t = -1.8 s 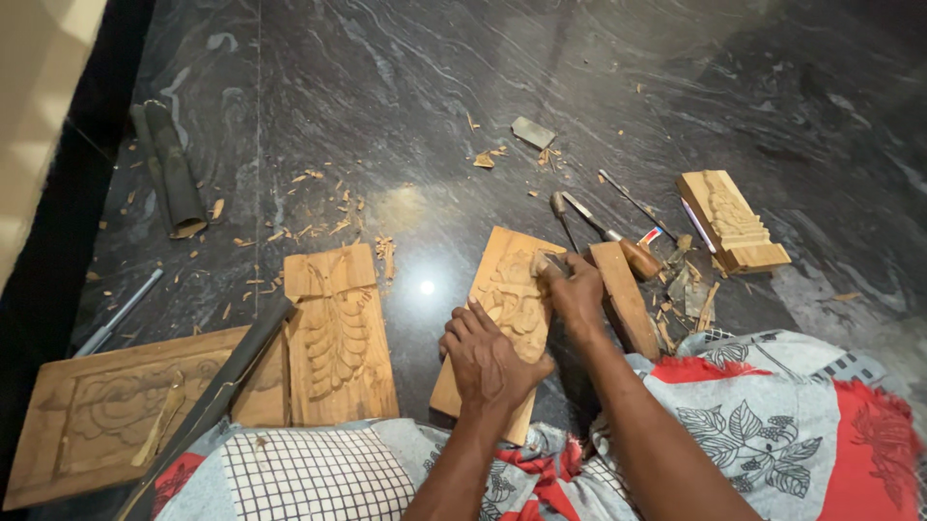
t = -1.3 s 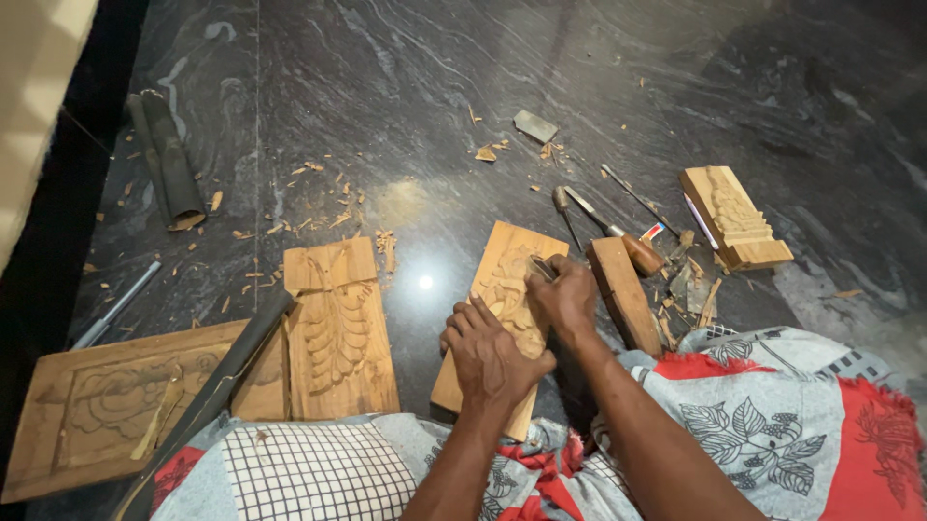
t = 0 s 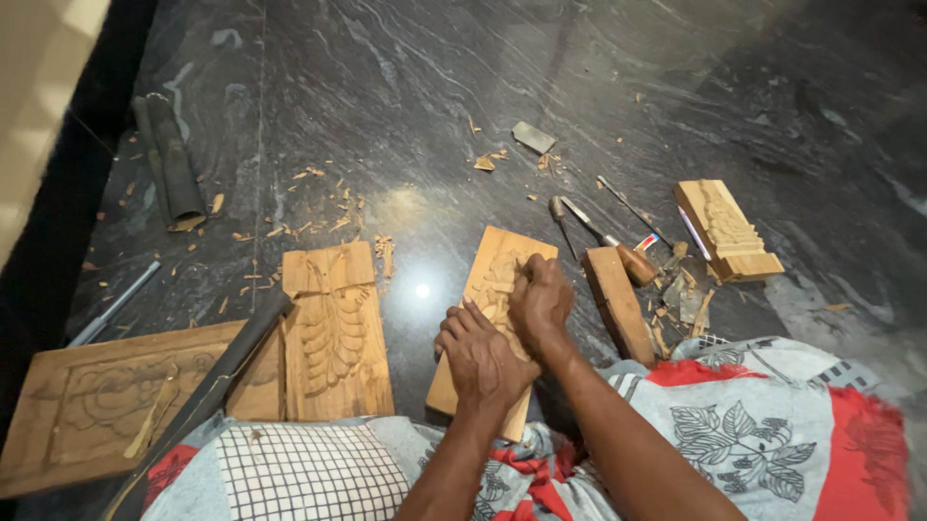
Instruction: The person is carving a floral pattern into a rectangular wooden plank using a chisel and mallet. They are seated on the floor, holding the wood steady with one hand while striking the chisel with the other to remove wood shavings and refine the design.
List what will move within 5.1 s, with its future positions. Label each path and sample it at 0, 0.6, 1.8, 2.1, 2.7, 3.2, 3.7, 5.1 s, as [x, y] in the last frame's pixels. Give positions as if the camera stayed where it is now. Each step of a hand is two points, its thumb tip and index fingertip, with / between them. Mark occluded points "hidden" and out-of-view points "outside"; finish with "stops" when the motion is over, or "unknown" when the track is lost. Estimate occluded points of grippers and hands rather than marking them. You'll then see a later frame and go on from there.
small folded sandpaper piece: [523, 268] [528, 264] [531, 260] [528, 258] [546, 258] [520, 266] [520, 264] [510, 277]

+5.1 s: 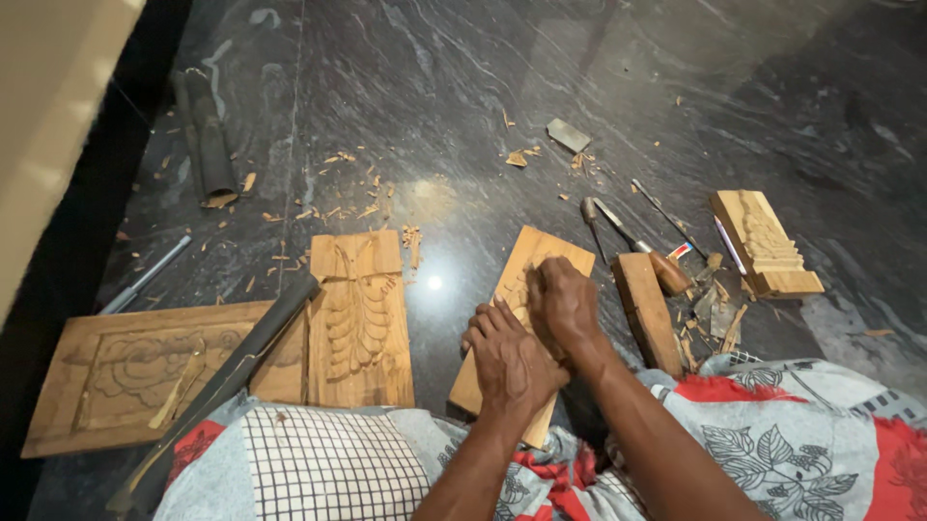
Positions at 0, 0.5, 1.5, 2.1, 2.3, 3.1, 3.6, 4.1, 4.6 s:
small folded sandpaper piece: [533, 274] [536, 280] [552, 265] [540, 251] [560, 264] [532, 262] [532, 261] [547, 261] [532, 268]
left hand: [567, 360]/[490, 297] [558, 353]/[493, 296] [572, 368]/[490, 298] [569, 367]/[493, 298] [569, 367]/[491, 297] [550, 361]/[493, 297] [548, 350]/[494, 291] [570, 370]/[493, 298] [549, 350]/[492, 295]
right hand: [529, 268]/[540, 276] [529, 265]/[541, 269] [544, 266]/[555, 262] [543, 253]/[548, 247] [549, 264]/[554, 261] [530, 267]/[540, 264] [523, 267]/[535, 266] [542, 268]/[551, 261] [523, 273]/[538, 271]

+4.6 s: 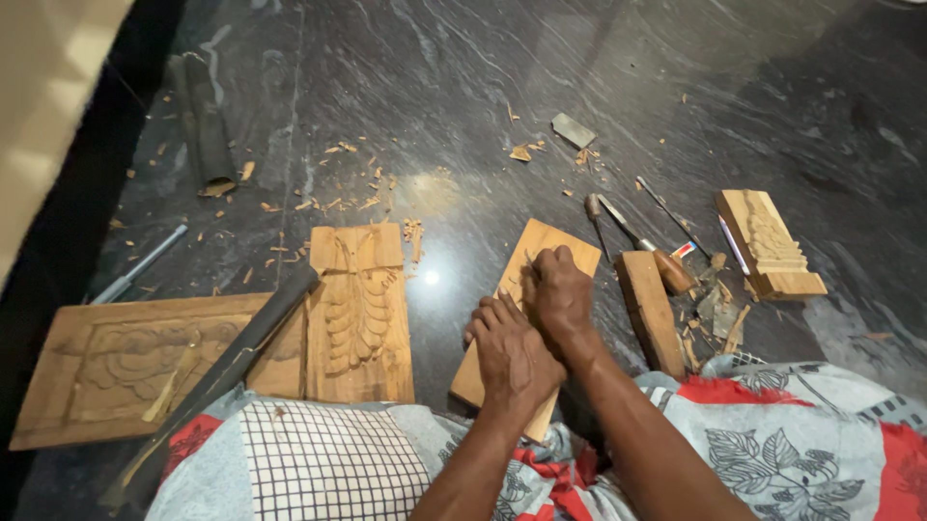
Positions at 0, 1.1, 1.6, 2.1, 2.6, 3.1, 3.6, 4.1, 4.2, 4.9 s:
small folded sandpaper piece: [533, 266] [536, 263] [554, 259] [536, 263] [536, 253] [563, 264] [534, 264] [539, 270] [538, 263] [541, 270]
left hand: [548, 349]/[492, 293] [558, 353]/[496, 295] [573, 367]/[494, 296] [566, 351]/[498, 303] [551, 355]/[500, 312] [573, 375]/[497, 303] [554, 348]/[503, 306] [558, 352]/[499, 292] [569, 346]/[503, 295] [561, 366]/[498, 293]
right hand: [524, 272]/[539, 270] [537, 265]/[547, 265] [545, 267]/[556, 265] [532, 270]/[542, 272] [535, 261]/[545, 261] [550, 266]/[561, 262] [532, 273]/[543, 271] [536, 270]/[545, 274] stops

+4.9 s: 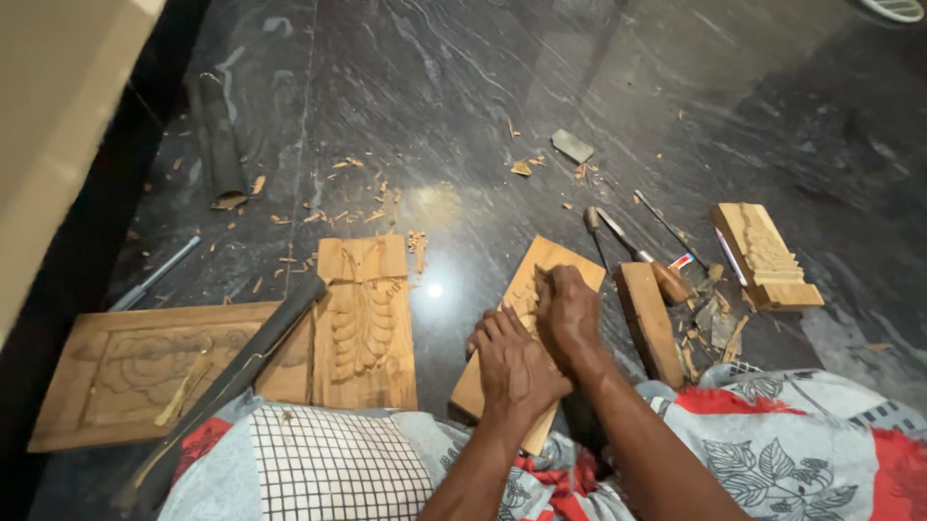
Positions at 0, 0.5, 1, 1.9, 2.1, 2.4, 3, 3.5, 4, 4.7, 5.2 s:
small folded sandpaper piece: [543, 276] [539, 274] [534, 273] [580, 263] [545, 267] [542, 269] [543, 261] [554, 279] [558, 291] [556, 293] [577, 293]
left hand: [562, 371]/[500, 299] [569, 368]/[500, 294] [560, 351]/[495, 296] [569, 374]/[493, 305] [566, 373]/[494, 301] [563, 370]/[495, 297] [571, 377]/[504, 300] [530, 395]/[511, 291] [554, 381]/[513, 287] stops
right hand: [541, 274]/[548, 276] [536, 274]/[545, 277] [529, 270]/[539, 273] [569, 262]/[570, 269] [537, 273]/[548, 270] [536, 268]/[545, 265] [545, 264]/[547, 263] [547, 286]/[557, 283] [550, 296]/[559, 285] [547, 293]/[563, 289] [561, 299]/[575, 305]

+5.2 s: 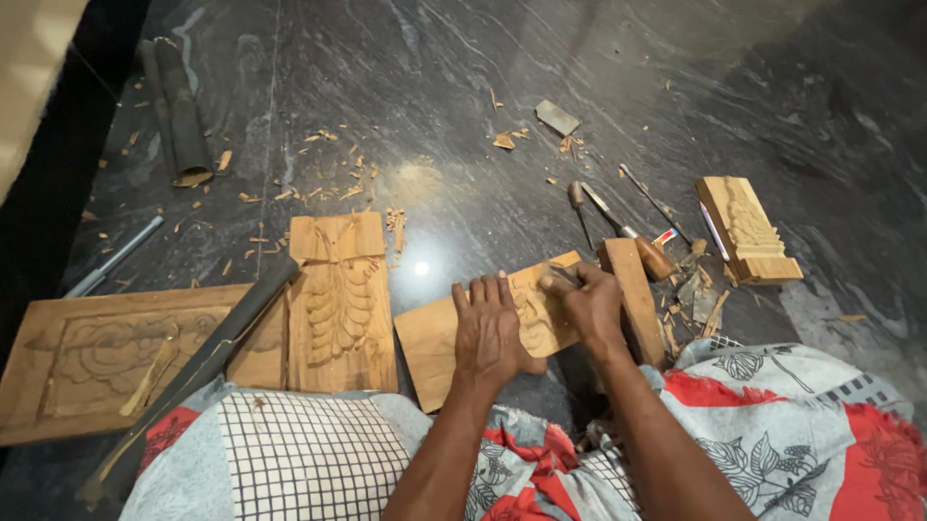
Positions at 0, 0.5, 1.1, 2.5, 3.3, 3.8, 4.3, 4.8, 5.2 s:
small folded sandpaper piece: [562, 276] [540, 283] [538, 274] [544, 289] [544, 285] [542, 289] [542, 287] [548, 288] [559, 266]
left hand: [541, 369]/[497, 272] [537, 370]/[495, 275] [513, 317]/[492, 264] [537, 364]/[500, 280] [540, 372]/[499, 274] [522, 329]/[500, 266] [540, 374]/[493, 277] stops
right hand: [546, 283]/[560, 289] [533, 282]/[547, 278] [527, 272]/[542, 276] [536, 287]/[549, 286] [540, 286]/[550, 281] [533, 283]/[551, 288] [535, 284]/[551, 285] [540, 284]/[552, 285] [557, 271]/[567, 278]

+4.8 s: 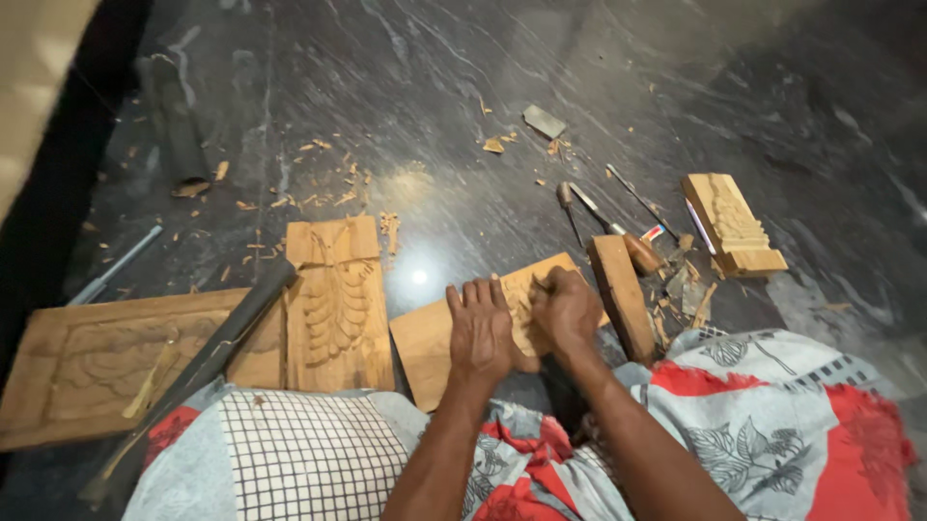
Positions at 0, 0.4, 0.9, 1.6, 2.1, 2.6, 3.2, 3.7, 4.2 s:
small folded sandpaper piece: [540, 285] [551, 263] [532, 283] [515, 281] stops
left hand: [533, 368]/[489, 276] [535, 363]/[490, 277] [533, 360]/[483, 275] [532, 357]/[482, 277] [528, 359]/[478, 275] [530, 358]/[479, 276] [524, 349]/[478, 273] stops
right hand: [533, 281]/[545, 282] [548, 268]/[558, 275] [523, 285]/[533, 282] [516, 282]/[522, 285] [524, 280]/[532, 285] [516, 276]/[532, 287] [510, 290]/[528, 297] [511, 277]/[525, 286] [510, 278]/[524, 290]

